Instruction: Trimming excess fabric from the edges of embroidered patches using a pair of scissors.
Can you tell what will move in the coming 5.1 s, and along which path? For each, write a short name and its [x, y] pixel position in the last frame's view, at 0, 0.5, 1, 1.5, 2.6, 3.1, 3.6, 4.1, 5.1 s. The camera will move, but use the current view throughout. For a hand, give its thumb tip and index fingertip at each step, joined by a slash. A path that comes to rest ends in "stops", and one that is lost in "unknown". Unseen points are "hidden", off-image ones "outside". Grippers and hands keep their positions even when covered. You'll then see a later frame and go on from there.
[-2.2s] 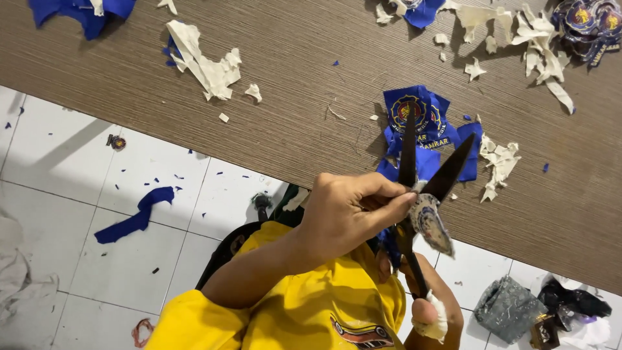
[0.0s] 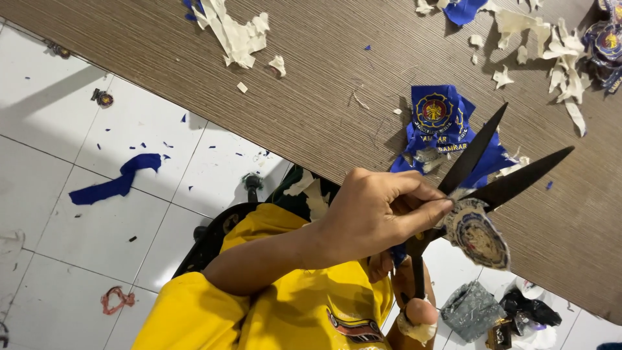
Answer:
large black scissors: hidden hidden [438, 218] [431, 215] [425, 224] [419, 229] [417, 230] [417, 225] [428, 221]
round embroidered patch: [476, 233] [473, 238] [469, 235] [462, 231] [410, 198] [411, 208] [407, 211] [408, 208] [430, 143]
left hand: [448, 209]/[441, 199] [447, 211]/[441, 207] [444, 209]/[437, 207] [439, 205]/[435, 202] [435, 180]/[424, 173] [430, 182]/[421, 183] [423, 180]/[416, 183] [424, 178]/[421, 176] [414, 172]/[410, 144]

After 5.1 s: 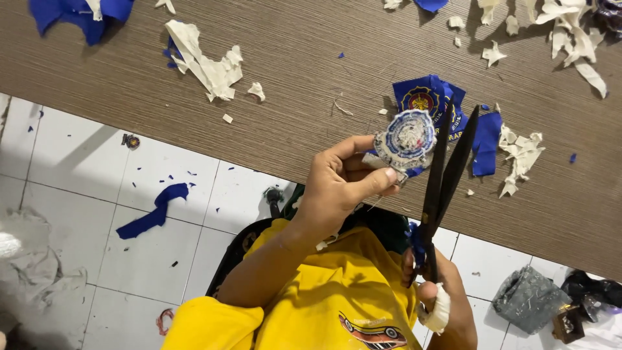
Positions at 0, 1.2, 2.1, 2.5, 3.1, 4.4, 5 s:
large black scissors: [429, 219] [413, 212] [408, 211] [412, 236] [414, 250] [405, 230] [397, 217]
round embroidered patch: [406, 144] [414, 150] [418, 149] [413, 136] [400, 135] [392, 151] [384, 153]
left hand: [393, 176]/[388, 147] [398, 182]/[398, 134] [396, 178]/[394, 151] [384, 162]/[383, 125] [376, 157]/[378, 127] [374, 167]/[363, 120] [375, 171]/[357, 127]
right hand: [430, 288]/[405, 268] [415, 275]/[395, 262] [413, 277]/[393, 266] [435, 308]/[402, 290] [437, 308]/[396, 259] [428, 308]/[395, 275] [417, 296]/[392, 278]

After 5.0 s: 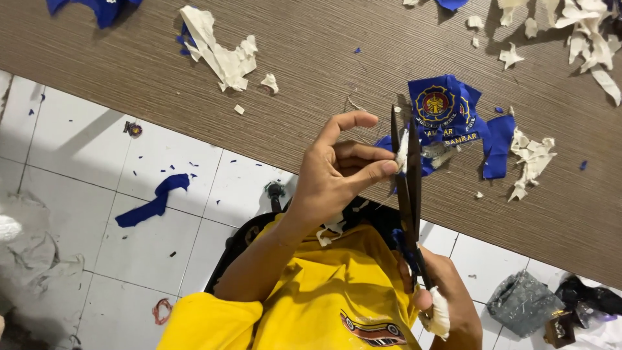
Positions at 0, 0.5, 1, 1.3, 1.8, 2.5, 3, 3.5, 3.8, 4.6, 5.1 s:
large black scissors: [409, 216] [409, 215] [410, 213] [410, 212] [409, 212] [403, 211] [403, 209] [402, 210] [403, 210] [515, 181] [552, 191]
round embroidered patch: [403, 151] [403, 150] [403, 149] [404, 146] [402, 146] [396, 133] [395, 133] [395, 135] [406, 131] [431, 184] [424, 210]
left hand: [394, 169]/[376, 123] [393, 168]/[375, 126] [395, 166]/[377, 119] [395, 165]/[378, 119] [396, 164]/[386, 133] [384, 157]/[383, 147] [382, 158]/[383, 146] [381, 161]/[385, 146] [380, 162]/[385, 145] [397, 187]/[392, 183] [440, 176]/[442, 169]
right hand: [429, 296]/[400, 277] [422, 291]/[405, 282] [419, 289]/[408, 282] [417, 287]/[408, 278] [424, 293]/[410, 284] [416, 293]/[400, 282] [410, 291]/[401, 281] [403, 291]/[402, 284] [399, 287]/[397, 282] [457, 237]/[449, 221] [422, 209]/[450, 212]

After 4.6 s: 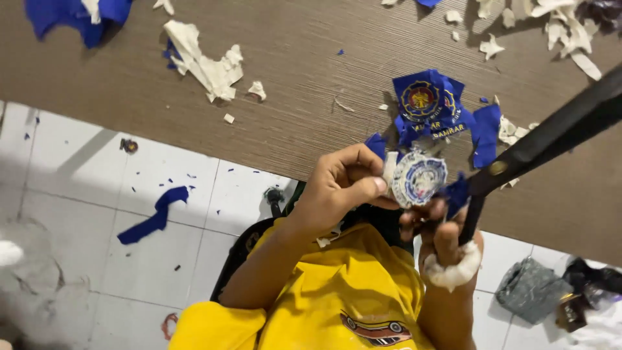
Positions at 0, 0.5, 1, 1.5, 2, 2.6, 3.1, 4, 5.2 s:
large black scissors: [500, 169] [537, 176] [539, 176] [446, 219] [425, 224] [443, 224] [455, 229] [483, 208] [581, 180]
round embroidered patch: [416, 178] [413, 204] [414, 197] [400, 187] [396, 188] [382, 187] [384, 194] [391, 192] [413, 206]
left hand: [384, 184]/[379, 180] [425, 170]/[426, 163] [430, 193]/[429, 172] [405, 174]/[395, 147] [407, 179]/[381, 128] [393, 184]/[378, 130] [391, 192]/[381, 127] [400, 195]/[386, 134] [420, 231]/[431, 233]
right hand: [448, 228]/[441, 213] [413, 203]/[440, 205] [420, 195]/[443, 204] [467, 301]/[436, 275] [446, 304]/[420, 284] [407, 262]/[457, 261] [422, 256]/[484, 273] [466, 251]/[466, 251] [464, 229]/[478, 227]

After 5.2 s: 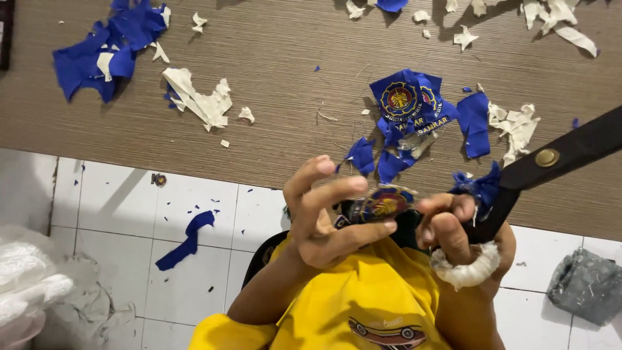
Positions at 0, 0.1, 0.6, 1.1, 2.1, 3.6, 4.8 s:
large black scissors: [546, 158] [540, 155] [511, 155] [512, 153] [499, 157] [393, 206] [412, 199]
round embroidered patch: [383, 204] [389, 207] [388, 206] [392, 201] [391, 184] [340, 184] [363, 192]
left hand: [382, 227]/[395, 228] [377, 230]/[400, 230] [356, 173]/[362, 174] [342, 172]/[353, 179] [391, 200]/[384, 185] [362, 182]/[360, 184] [377, 196]/[365, 188]
right hand: [442, 222]/[456, 218] [433, 224]/[452, 216] [411, 216]/[438, 216] [416, 207]/[435, 208] [390, 207]/[415, 204] [423, 281]/[396, 262] [430, 281]/[408, 264]

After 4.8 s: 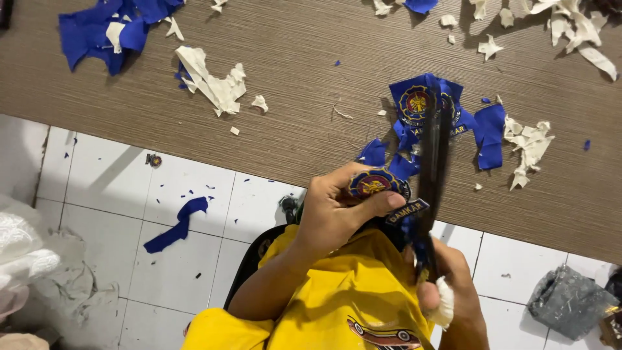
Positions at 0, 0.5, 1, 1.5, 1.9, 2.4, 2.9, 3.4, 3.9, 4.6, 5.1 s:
large black scissors: [427, 204] [523, 177] [525, 167] [501, 213] [482, 217] [472, 216] [469, 223] [558, 226] outside [592, 182] [551, 168]
round embroidered patch: [383, 192] [411, 203] [424, 207] [396, 155] [393, 137] [399, 148] [388, 159] [390, 156] [446, 202] [440, 202] [427, 206]
left hand: [398, 198]/[385, 189] [374, 166]/[383, 165] [404, 204]/[406, 193] [366, 156]/[364, 150] [362, 157]/[359, 130] [371, 175]/[367, 131] [365, 193]/[343, 136] [362, 181]/[364, 161] [416, 216]/[423, 199] [440, 191]/[439, 157] [417, 184]/[419, 174]
right hand: [442, 288]/[414, 268] [429, 220]/[445, 222] [440, 208]/[454, 211] [443, 261]/[483, 242] [467, 240]/[526, 276] [467, 233]/[520, 269] [445, 255]/[506, 276] [485, 278]/[506, 256] [479, 213]/[502, 220] [449, 207]/[474, 212] [496, 240]/[477, 223]

